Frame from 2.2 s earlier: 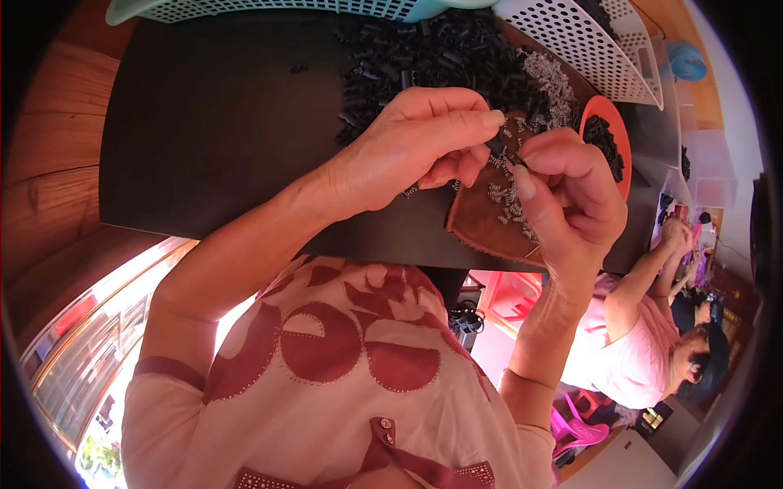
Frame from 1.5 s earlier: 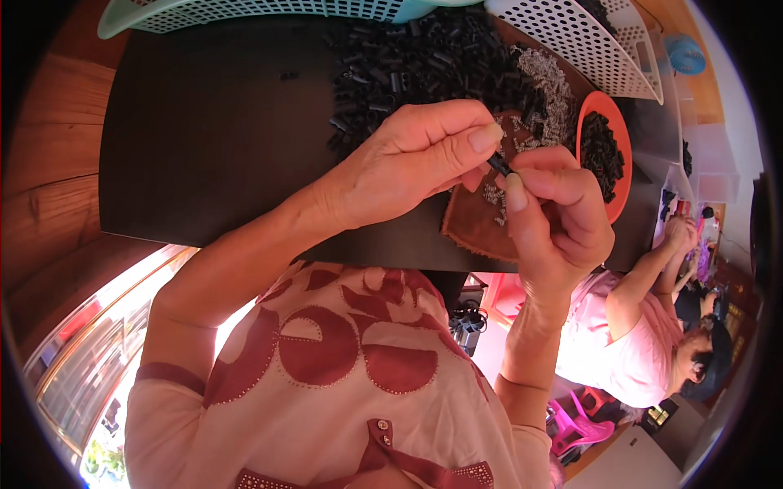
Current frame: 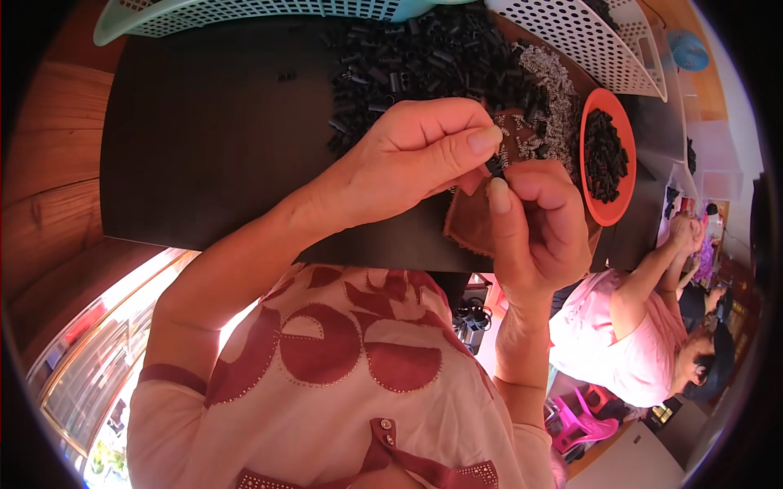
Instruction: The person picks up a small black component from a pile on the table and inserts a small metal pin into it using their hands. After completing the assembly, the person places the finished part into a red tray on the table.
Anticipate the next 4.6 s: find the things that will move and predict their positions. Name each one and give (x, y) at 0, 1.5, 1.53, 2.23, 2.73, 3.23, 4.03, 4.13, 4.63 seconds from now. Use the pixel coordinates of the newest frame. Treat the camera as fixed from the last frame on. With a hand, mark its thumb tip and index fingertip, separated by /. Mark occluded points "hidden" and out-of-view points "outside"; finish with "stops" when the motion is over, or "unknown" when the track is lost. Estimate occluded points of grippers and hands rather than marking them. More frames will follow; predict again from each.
small black plastic sleeve: (494, 165) (610, 146) (610, 145) hidden hidden hidden hidden hidden hidden
small black plastic sleeve: hidden hidden hidden hidden hidden hidden (456, 217) (455, 214) (451, 198)
left hand: (496, 128)/(492, 159) (498, 138)/(465, 192) (493, 126)/(464, 187) (508, 368)/(509, 361) (513, 374)/(526, 360) (474, 350)/(472, 340) (445, 230)/(447, 226) (458, 224)/(459, 222) (438, 176)/(448, 194)
right hand: (494, 181)/(512, 181) (588, 154)/(597, 145) (596, 151)/(604, 144) (522, 33)/(519, 32) (372, 61)/(367, 38) (466, 173)/(469, 161) (461, 221)/(468, 214) (459, 216)/(465, 208) (542, 143)/(541, 131)

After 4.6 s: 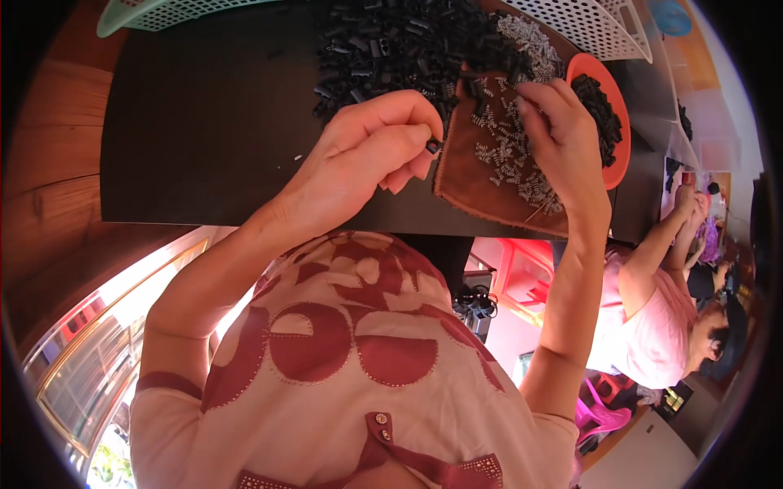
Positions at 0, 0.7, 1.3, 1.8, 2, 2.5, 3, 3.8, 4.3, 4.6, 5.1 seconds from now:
small black plastic sleeve: (433, 145) (449, 105) (451, 113) (446, 98) (448, 91) (434, 84) (439, 81) (411, 45) hidden hidden hidden
small metal spring: hidden hidden hidden (509, 70) (489, 74) (434, 74) (448, 76) hidden hidden hidden hidden
left hand: (417, 123)/(431, 144) (433, 84)/(451, 104) (436, 92)/(458, 114) (425, 72)/(453, 102) (423, 66)/(454, 100) (413, 60)/(447, 100) (411, 53)/(443, 104) (403, 42)/(422, 79) (290, 8)/(317, 31) (279, 7)/(307, 29) (278, 7)/(306, 24)
right hand: (527, 101)/(524, 89) (526, 96)/(517, 84) (521, 86)/(512, 68) (522, 83)/(516, 64) (504, 81)/(494, 61) (441, 79)/(443, 69) (454, 82)/(460, 74) (427, 62)/(419, 41) (435, 132)/(427, 121) (416, 133)/(405, 119) (405, 105)/(399, 83)

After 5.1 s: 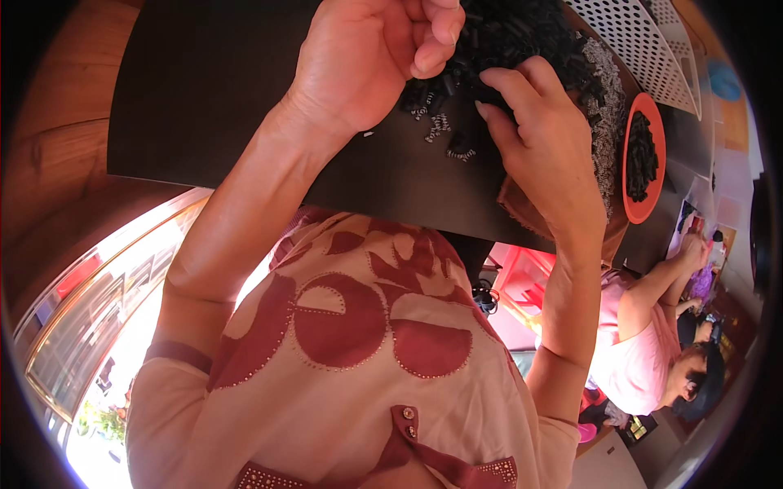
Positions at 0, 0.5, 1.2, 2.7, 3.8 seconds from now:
small black plastic sleeve: hidden hidden (479, 13) (539, 124) (541, 163)
small black plastic insert: hidden hidden hidden (550, 139) (545, 174)
left hand: outside outside/(446, 4) outside/(473, 19) (536, 90)/(531, 124) (547, 142)/(533, 162)
right hand: (490, 104)/(490, 81) (494, 103)/(498, 91) (504, 114)/(503, 103) (553, 151)/(562, 141) (550, 185)/(558, 187)

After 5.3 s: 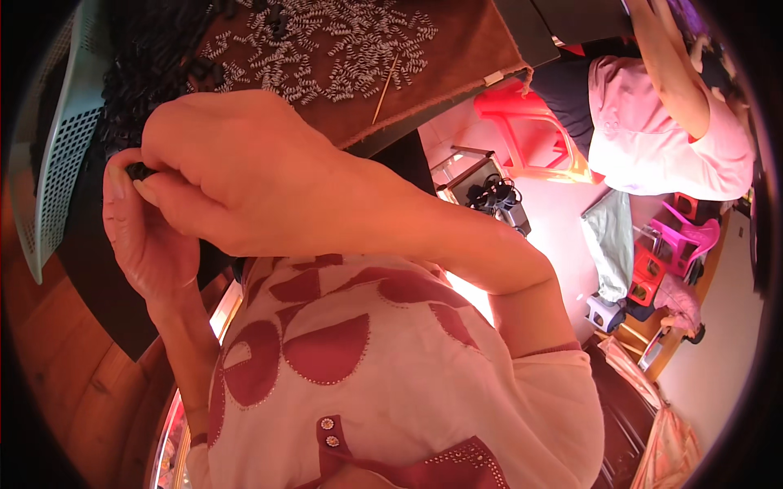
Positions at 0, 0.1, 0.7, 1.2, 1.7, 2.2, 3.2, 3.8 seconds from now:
small black plastic sleeve: (137, 171) (137, 169) (191, 162) (193, 181) (189, 189) (181, 192) (175, 189) (176, 187)
small black plastic insert: (148, 175) (149, 170) (205, 168) (206, 185) (199, 192) (190, 197) (187, 192) (182, 191)
left hand: (114, 180)/(142, 150) (115, 177)/(142, 147) (159, 157)/(191, 147) (165, 174)/(197, 170) (163, 178)/(194, 180) (152, 182)/(189, 178) (147, 189)/(183, 177) (153, 183)/(184, 172)
right hand: (165, 183)/(175, 170) (169, 185)/(176, 169) (220, 168)/(207, 161) (214, 182)/(200, 181) (212, 199)/(195, 193) (201, 199)/(171, 193) (197, 201)/(172, 188) (189, 196)/(165, 190)

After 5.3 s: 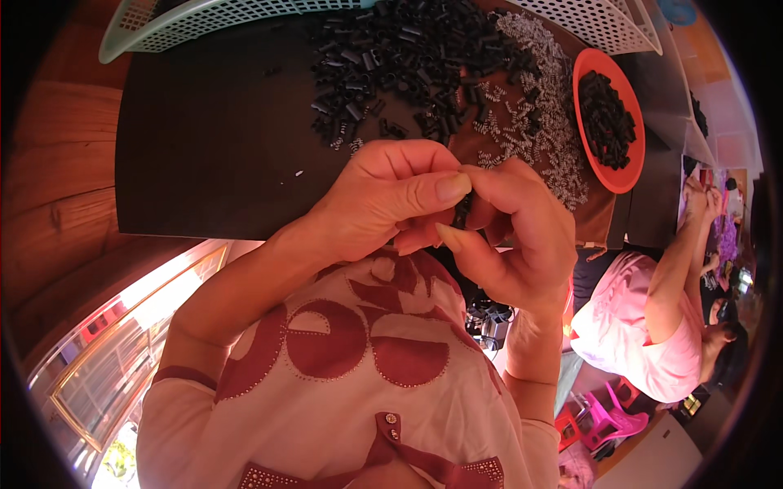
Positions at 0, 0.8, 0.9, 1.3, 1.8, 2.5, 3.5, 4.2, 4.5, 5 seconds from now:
small black plastic sleeve: (462, 208) (460, 184) (460, 184) (458, 186) (490, 182) (528, 178) hidden hidden hidden hidden
small black plastic sleeve: hidden hidden hidden hidden hidden hidden hidden (480, 166) (453, 136) (447, 149)
left hand: (456, 171)/(460, 191) (455, 146)/(453, 167) (455, 145)/(452, 166) (452, 149)/(453, 168) (457, 166)/(442, 194) (468, 184)/(446, 220) (448, 193)/(428, 225) (469, 140)/(477, 185) (438, 113)/(454, 141) (426, 127)/(443, 150)
right hand: (434, 226)/(460, 163) (458, 200)/(474, 191) (459, 199)/(474, 192) (453, 196)/(470, 191) (438, 219)/(462, 187) (513, 178)/(541, 164) (535, 88)/(553, 94) (480, 173)/(486, 153) (541, 135)/(541, 122) (521, 104)/(523, 98)

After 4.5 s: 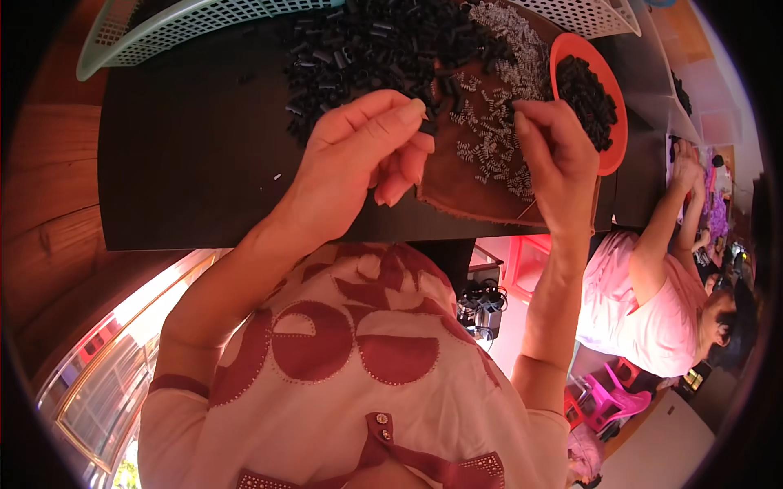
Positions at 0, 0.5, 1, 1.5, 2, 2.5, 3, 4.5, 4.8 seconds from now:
small black plastic sleeve: (427, 127) (421, 140) (429, 133) (419, 129) (414, 130) (431, 135) (432, 140) (309, 100) (330, 114)
small metal spring: hidden hidden hidden hidden hidden (472, 126) (440, 138) hidden hidden
left hand: (410, 105)/(428, 132) (398, 120)/(417, 143) (407, 114)/(431, 136) (396, 110)/(426, 129) (389, 109)/(422, 129) (406, 114)/(439, 141) (411, 115)/(434, 156) (282, 92)/(310, 107) (303, 98)/(331, 118)
right hand: (517, 120)/(516, 108) (496, 92)/(498, 86) (489, 104)/(490, 99) (513, 97)/(514, 91) (495, 113)/(495, 107) (480, 131)/(480, 119) (443, 149)/(446, 133) (381, 120)/(384, 112) (399, 132)/(404, 114)

